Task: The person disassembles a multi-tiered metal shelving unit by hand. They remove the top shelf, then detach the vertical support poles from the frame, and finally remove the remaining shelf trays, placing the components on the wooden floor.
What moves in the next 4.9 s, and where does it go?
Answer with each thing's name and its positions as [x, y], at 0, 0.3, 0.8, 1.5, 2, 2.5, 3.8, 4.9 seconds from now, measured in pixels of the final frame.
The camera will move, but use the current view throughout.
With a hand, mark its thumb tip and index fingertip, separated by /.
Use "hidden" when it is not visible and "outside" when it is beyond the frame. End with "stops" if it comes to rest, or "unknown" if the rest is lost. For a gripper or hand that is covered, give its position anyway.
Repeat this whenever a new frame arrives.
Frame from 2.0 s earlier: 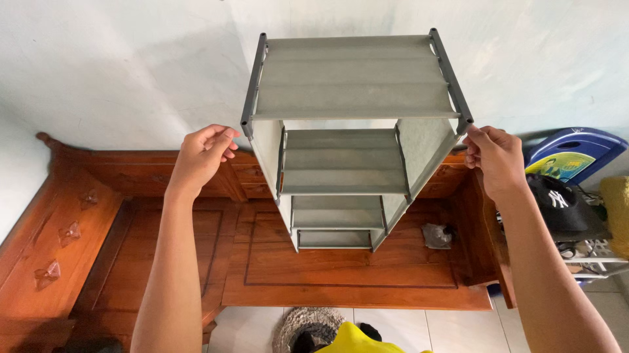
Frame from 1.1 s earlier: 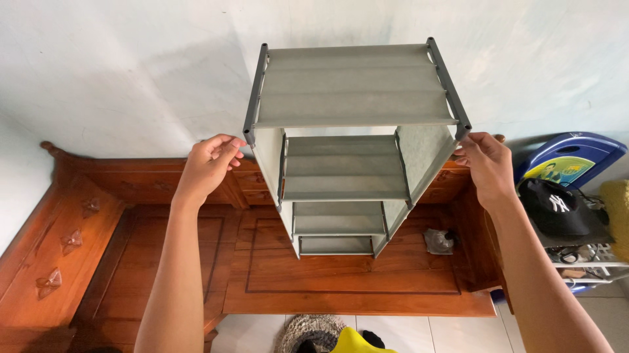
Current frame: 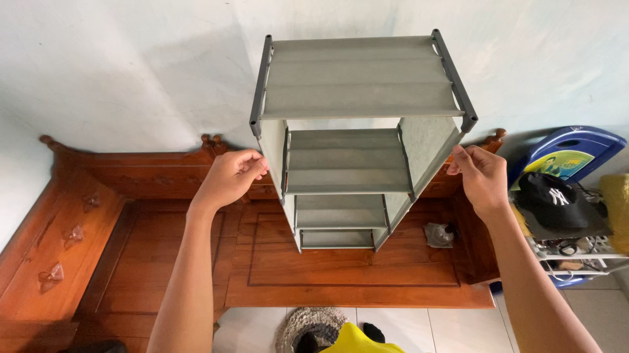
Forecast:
grey fabric shelf tray with dark end bars: [359, 76] [359, 76] [359, 76] [356, 69] [352, 68] [350, 78] [351, 69] [341, 89]
left hand: [267, 162]/[268, 170] [268, 159]/[268, 166] [271, 153]/[270, 162] [277, 106]/[278, 88] [277, 104]/[283, 90] [284, 93]/[274, 72] [254, 85]/[254, 68] [254, 53]/[268, 50]
right hand: [456, 149]/[451, 166] [459, 150]/[452, 167] [459, 150]/[453, 155] [425, 108]/[424, 95] [427, 106]/[424, 93] [430, 98]/[428, 82] [330, 86]/[326, 69] [244, 52]/[262, 54]

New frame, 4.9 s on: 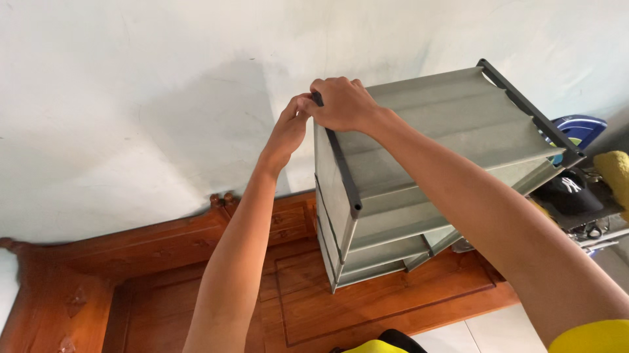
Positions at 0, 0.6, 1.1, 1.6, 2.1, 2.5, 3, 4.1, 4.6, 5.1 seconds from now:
grey fabric shelf tray with dark end bars: [440, 129] [450, 135] [445, 133] [436, 113] stops
left hand: [308, 103]/[317, 96] [323, 148]/[327, 136] [330, 160]/[320, 139] [335, 192]/[335, 194] [349, 252]/[333, 241] [347, 247]/[345, 248] [346, 247]/[342, 254] [343, 249]/[343, 258] [351, 246]/[343, 248] [352, 202]/[340, 185]
right hand: [306, 105]/[318, 102] [331, 117]/[328, 101] [312, 103]/[313, 92] [323, 200]/[324, 202] [360, 242]/[374, 239] [341, 249]/[353, 254] [342, 249]/[359, 255] [341, 244]/[351, 254] [345, 244]/[362, 246] [351, 204]/[350, 188]

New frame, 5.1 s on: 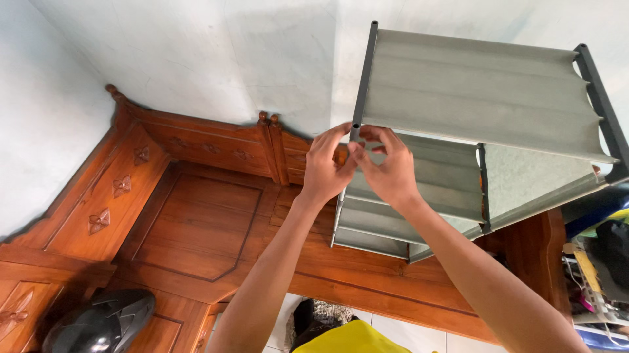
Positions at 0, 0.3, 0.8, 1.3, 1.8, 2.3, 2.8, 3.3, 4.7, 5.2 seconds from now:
left hand: [358, 149]/[352, 127] [359, 148]/[356, 132] [357, 138]/[363, 121] [372, 128]/[356, 136] [371, 127]/[355, 136] [370, 127]/[355, 137] [371, 127]/[354, 141] [370, 128]/[353, 144] [374, 126]/[356, 142] [372, 122]/[351, 137]

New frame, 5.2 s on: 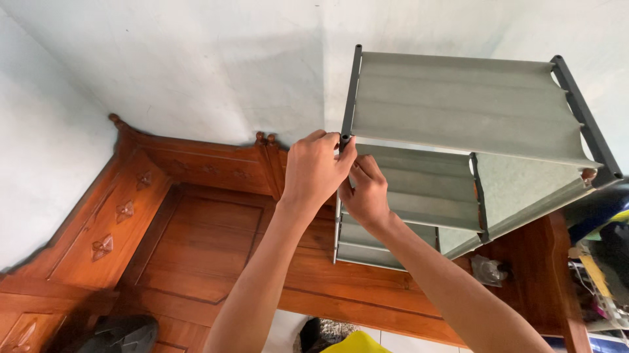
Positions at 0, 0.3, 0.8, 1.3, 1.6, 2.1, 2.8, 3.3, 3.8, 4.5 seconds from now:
grey fabric shelf tray with dark end bars: [464, 106] [463, 105] [461, 111] [461, 111] [468, 131] [466, 133] [450, 119] [457, 123] stops
left hand: [352, 140]/[333, 155] [355, 143]/[337, 152] [319, 95]/[330, 105] [347, 59]/[357, 58] [364, 83]/[367, 92] [360, 95]/[368, 91] [355, 92]/[367, 93] [340, 67]/[355, 52] [470, 118]/[447, 114] [607, 236]/[543, 236]
right hand: [345, 174]/[341, 160] [350, 170]/[352, 154] [403, 103]/[401, 110] [352, 44]/[365, 49] [349, 67]/[366, 80] [351, 77]/[357, 83] [345, 47]/[372, 60] [419, 48]/[437, 52] [610, 100]/[611, 93] [589, 224]/[585, 216]

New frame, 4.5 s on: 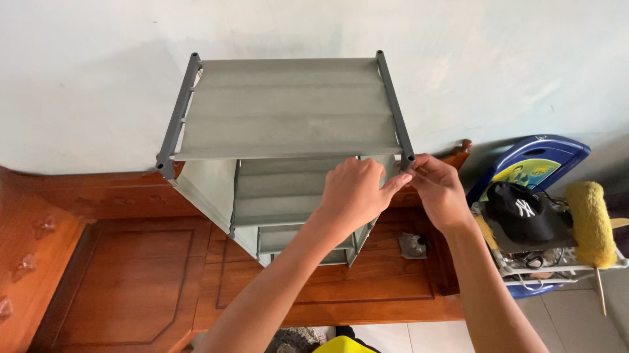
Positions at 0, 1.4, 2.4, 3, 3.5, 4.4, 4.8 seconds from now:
grey fabric shelf tray with dark end bars: [288, 106] [298, 105] [289, 109] [268, 143] [270, 148] [268, 146] [307, 110]
left hand: [408, 180]/[372, 190] [420, 153]/[407, 167] [412, 46]/[395, 42] [368, 67]/[369, 59] [365, 69]/[366, 67] [375, 74]/[364, 58] outside
right hand: [409, 174]/[403, 168] [391, 169]/[390, 168] [409, 81]/[404, 74] [373, 85]/[362, 81] [375, 89]/[365, 92] [364, 82]/[364, 82] [366, 81]/[363, 83]

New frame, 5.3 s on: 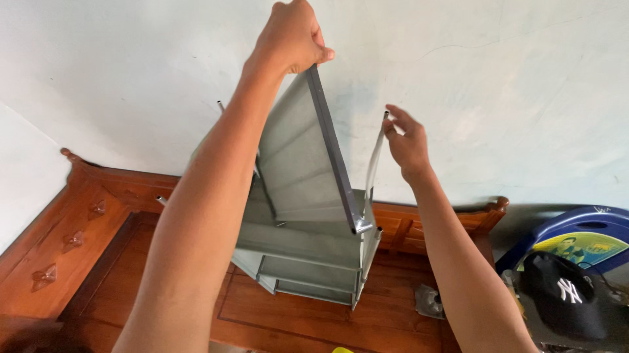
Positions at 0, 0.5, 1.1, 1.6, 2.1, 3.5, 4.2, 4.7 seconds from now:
grey fabric shelf tray with dark end bars: [300, 157] [283, 163] [256, 235] [215, 323] outside [116, 287] [124, 278] [106, 263]
left hand: [329, 57]/[313, 54] [290, 52]/[278, 64] [193, 123]/[186, 79] [159, 233]/[131, 196] [22, 312]/outside [81, 322]/[83, 317] [80, 306]/[80, 299] [65, 274]/[65, 268]
right hand: [384, 125]/[386, 106] [291, 165]/[312, 138] [316, 168]/[278, 137] [267, 230]/[226, 213] [152, 278]/[129, 254] [155, 262]/[148, 252] [161, 262]/[167, 254] [135, 255]/[146, 249]

